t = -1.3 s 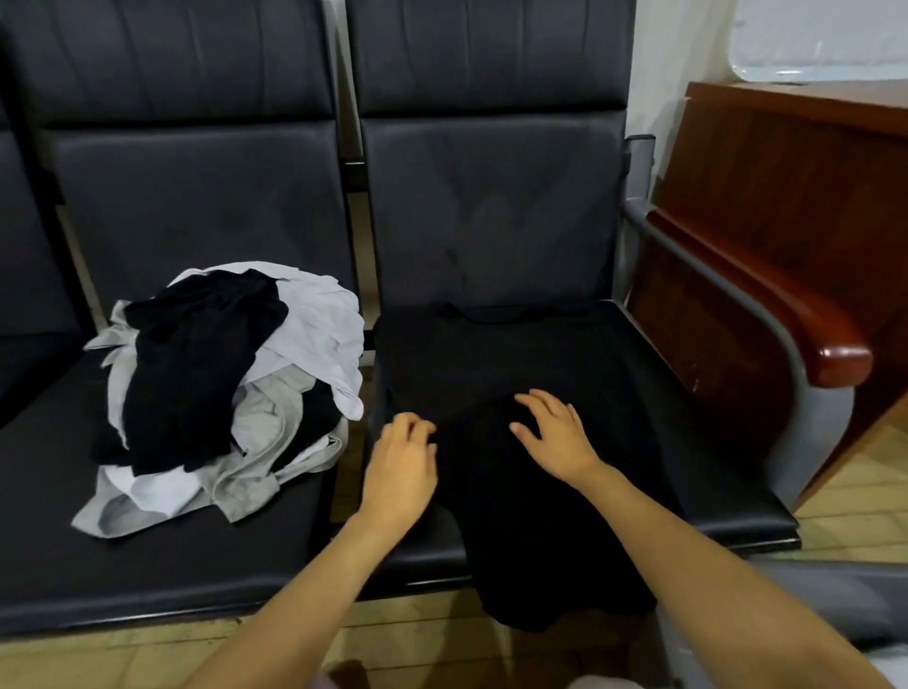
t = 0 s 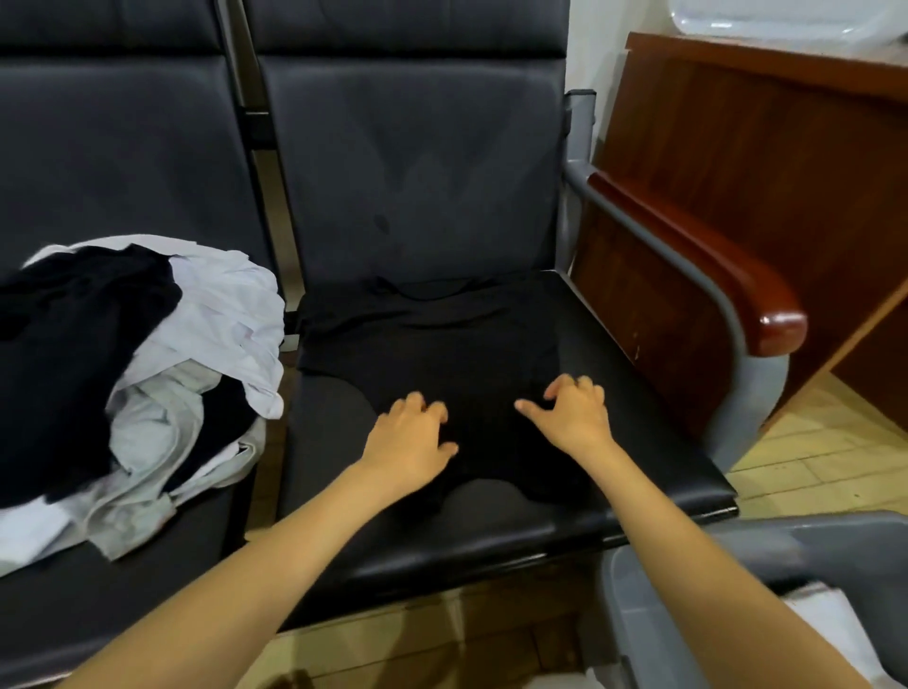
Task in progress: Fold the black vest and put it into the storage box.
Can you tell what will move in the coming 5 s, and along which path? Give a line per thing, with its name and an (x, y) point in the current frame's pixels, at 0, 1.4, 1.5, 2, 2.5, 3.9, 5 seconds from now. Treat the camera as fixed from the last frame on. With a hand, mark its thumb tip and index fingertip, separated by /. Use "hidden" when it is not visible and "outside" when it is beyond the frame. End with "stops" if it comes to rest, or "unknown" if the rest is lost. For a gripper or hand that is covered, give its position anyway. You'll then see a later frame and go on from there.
black vest with white tag: (461, 391) (435, 415) (421, 435) (434, 423) (416, 418) (450, 431) (431, 420)
left hand: (456, 435)/(445, 407) (373, 503)/(367, 504) (375, 488)/(358, 499) (556, 495)/(523, 463) (498, 464)/(487, 467) (403, 427)/(403, 407) (370, 519)/(373, 500)
right hand: (519, 399)/(551, 392) (546, 504)/(542, 490) (515, 524)/(512, 512) (557, 378)/(581, 377) (487, 342)/(486, 353) (481, 407)/(508, 379) (553, 507)/(536, 484)

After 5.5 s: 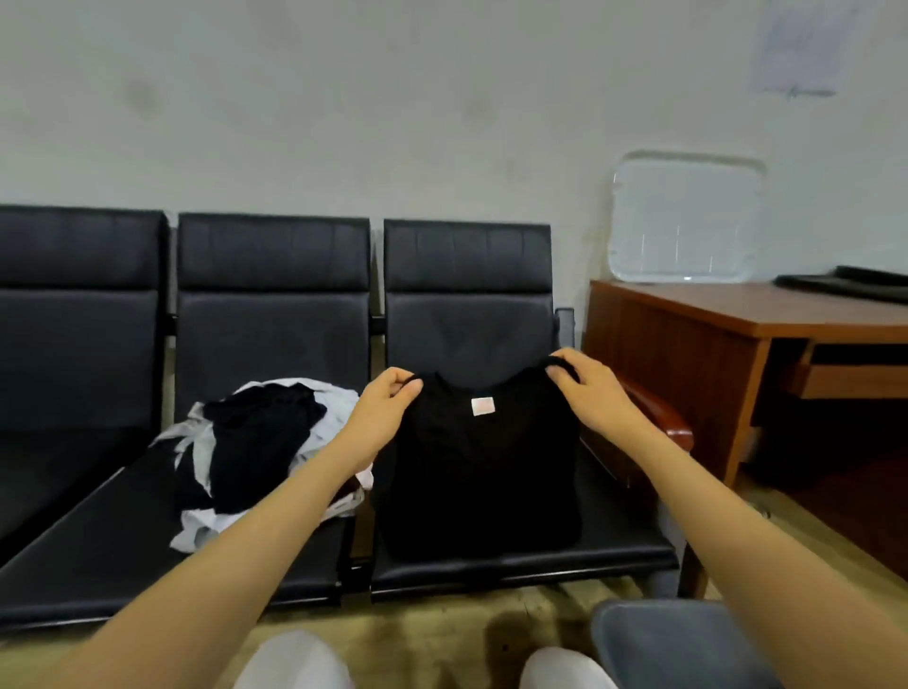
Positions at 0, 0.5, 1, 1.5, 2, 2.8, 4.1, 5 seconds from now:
black vest with white tag: (485, 469) (473, 524) (470, 541) (474, 529) (490, 496) (486, 477) (489, 479) (476, 440)
left hand: (418, 380)/(422, 388) (401, 449)/(400, 438) (424, 459)/(404, 451) (441, 511)/(425, 492) (469, 496)/(452, 474) (411, 528)/(398, 517) (399, 488)/(397, 470) (347, 305)/(342, 285)
right hand: (548, 365)/(539, 363) (528, 433)/(522, 438) (492, 450)/(499, 445) (511, 479)/(512, 467) (530, 489)/(535, 474) (580, 517)/(597, 498) (591, 498)/(590, 481) (636, 294)/(623, 278)

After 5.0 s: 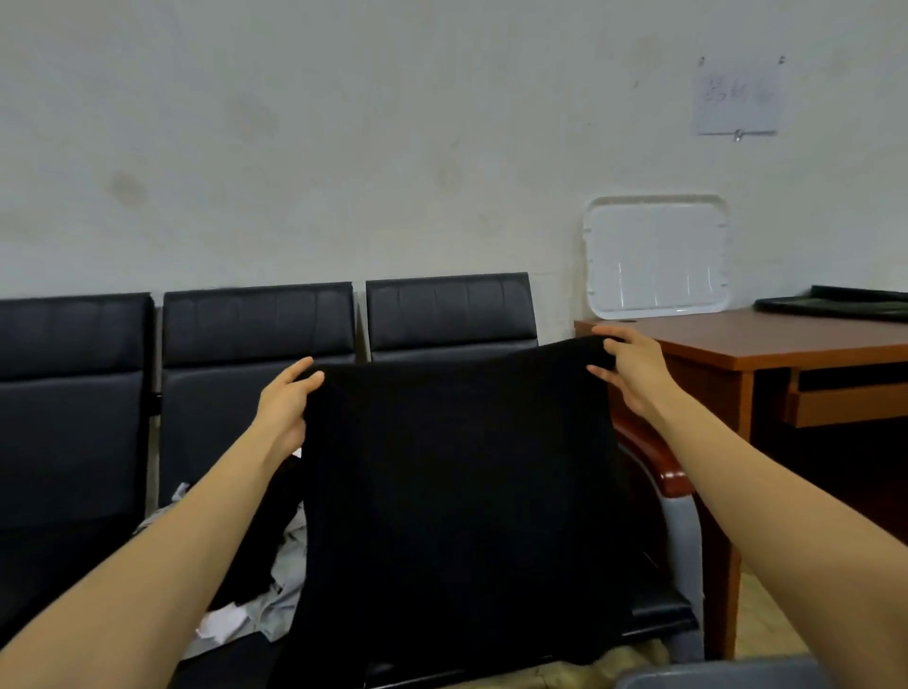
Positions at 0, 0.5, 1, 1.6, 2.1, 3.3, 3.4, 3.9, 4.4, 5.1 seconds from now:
black vest with white tag: (461, 511) (461, 506) (456, 495) (473, 495) (484, 564) (500, 559) (500, 559) (496, 554) (487, 549) (503, 551)
left hand: (322, 379)/(317, 358) (338, 400)/(337, 383) (365, 385)/(364, 369) (370, 502)/(379, 496) (373, 634)/(371, 615) (484, 566)/(470, 546) (474, 577)/(461, 551) (419, 616)/(391, 621) (407, 595)/(384, 587) (514, 571)/(499, 559)
right hand: (609, 344)/(595, 328) (587, 363)/(585, 354) (555, 365)/(550, 359) (575, 471)/(574, 469) (608, 588)/(605, 573) (518, 541)/(536, 521) (510, 547)/(516, 519) (421, 551)/(417, 547) (370, 537)/(378, 523) (493, 510)/(499, 498)

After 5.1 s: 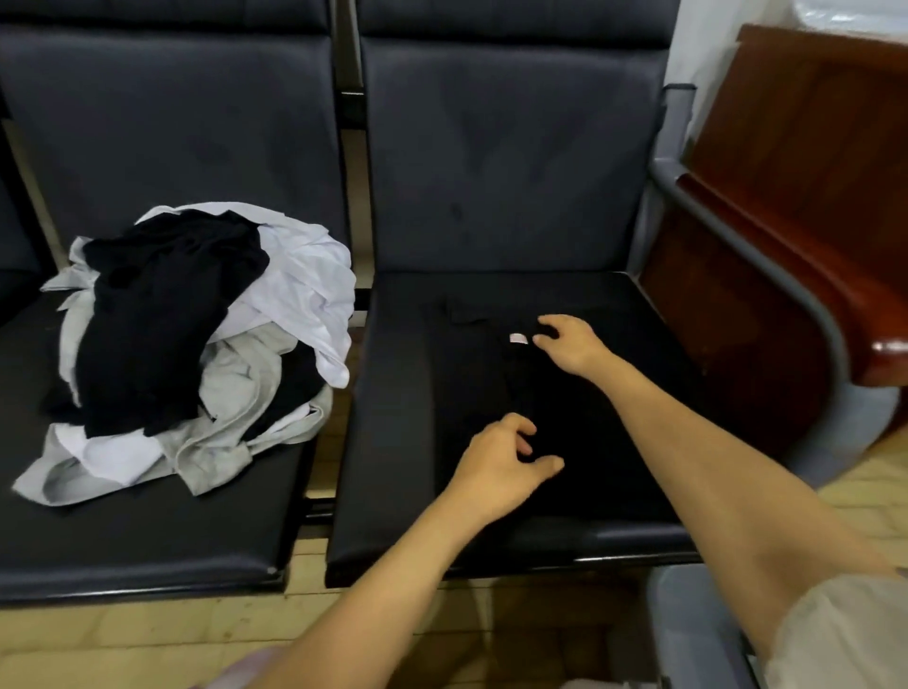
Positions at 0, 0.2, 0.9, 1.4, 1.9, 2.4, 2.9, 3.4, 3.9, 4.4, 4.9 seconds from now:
black vest with white tag: (546, 415) (562, 412) (560, 417) (545, 410) (526, 407) (524, 415) (514, 445) (506, 460) (498, 457) (506, 470) (496, 436)
left hand: (563, 458)/(538, 426) (608, 467)/(606, 443) (706, 472)/(696, 460) (647, 445)/(645, 432) (569, 476)/(553, 464) (504, 513)/(503, 461) (452, 487)/(466, 482) (463, 464)/(455, 444) (472, 482)/(457, 449) (452, 488)/(456, 461) (433, 383)/(422, 378)
right hand: (531, 338)/(541, 320) (612, 359)/(615, 337) (628, 349)/(636, 329) (624, 310)/(629, 297) (533, 328)/(527, 321) (619, 525)/(595, 481) (617, 493)/(598, 488) (563, 459)/(553, 426) (496, 374)/(497, 354) (583, 471)/(585, 458) (565, 376)/(563, 358)

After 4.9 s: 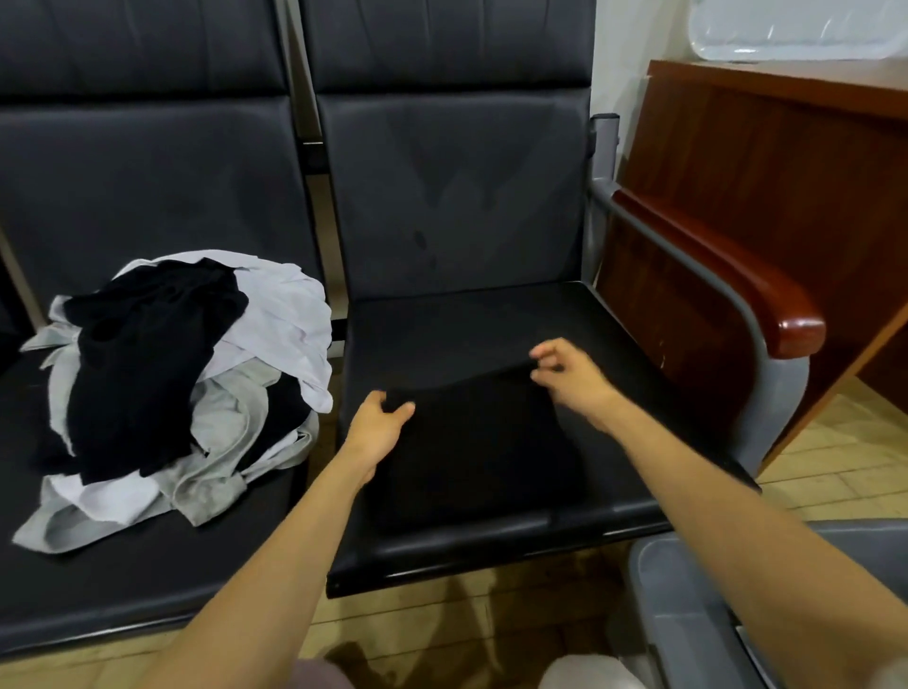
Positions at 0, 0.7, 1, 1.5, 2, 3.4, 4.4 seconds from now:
black vest with white tag: (475, 440) (475, 447) (472, 453) (520, 499) outside (904, 668) (904, 668)
left hand: (413, 398)/(403, 394) (425, 419)/(412, 378) (453, 444)/(437, 409) (478, 477)/(440, 470) (765, 623)/(791, 631) (654, 553)/(649, 527) (201, 481)/(186, 446)
right hand: (532, 379)/(528, 363) (498, 402)/(492, 376) (493, 435)/(495, 399) (573, 484)/(595, 465) outside (716, 566)/(703, 524) (169, 376)/(181, 342)

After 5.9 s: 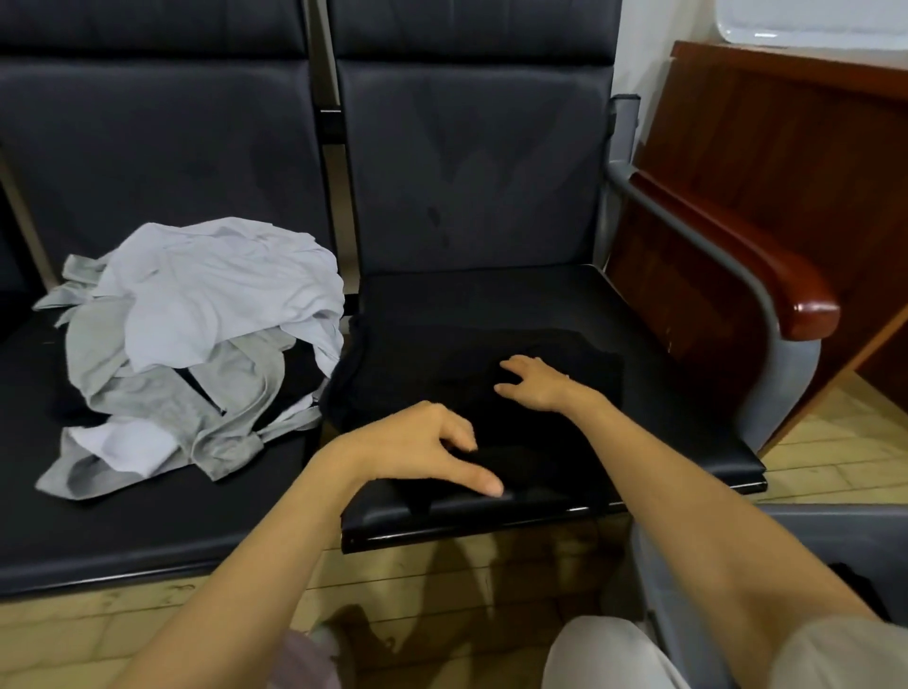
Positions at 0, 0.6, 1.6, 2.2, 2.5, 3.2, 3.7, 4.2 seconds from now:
black vest: (475, 398) (494, 464) (494, 452) (501, 427) (499, 428) (508, 400) (493, 428) (493, 398)
left hand: (501, 482)/(466, 486) (428, 403)/(418, 401) (447, 470)/(419, 395) (517, 425)/(459, 401) (419, 389)/(412, 346) (478, 372)/(462, 338) (424, 364)/(409, 366) (472, 327)/(445, 311)
right hand: (496, 386)/(502, 362) (559, 375)/(574, 364) (526, 342)/(520, 334) (564, 374)/(580, 372) (521, 368)/(545, 387) (513, 362)/(536, 381) (537, 352)/(552, 360) (523, 326)/(548, 310)

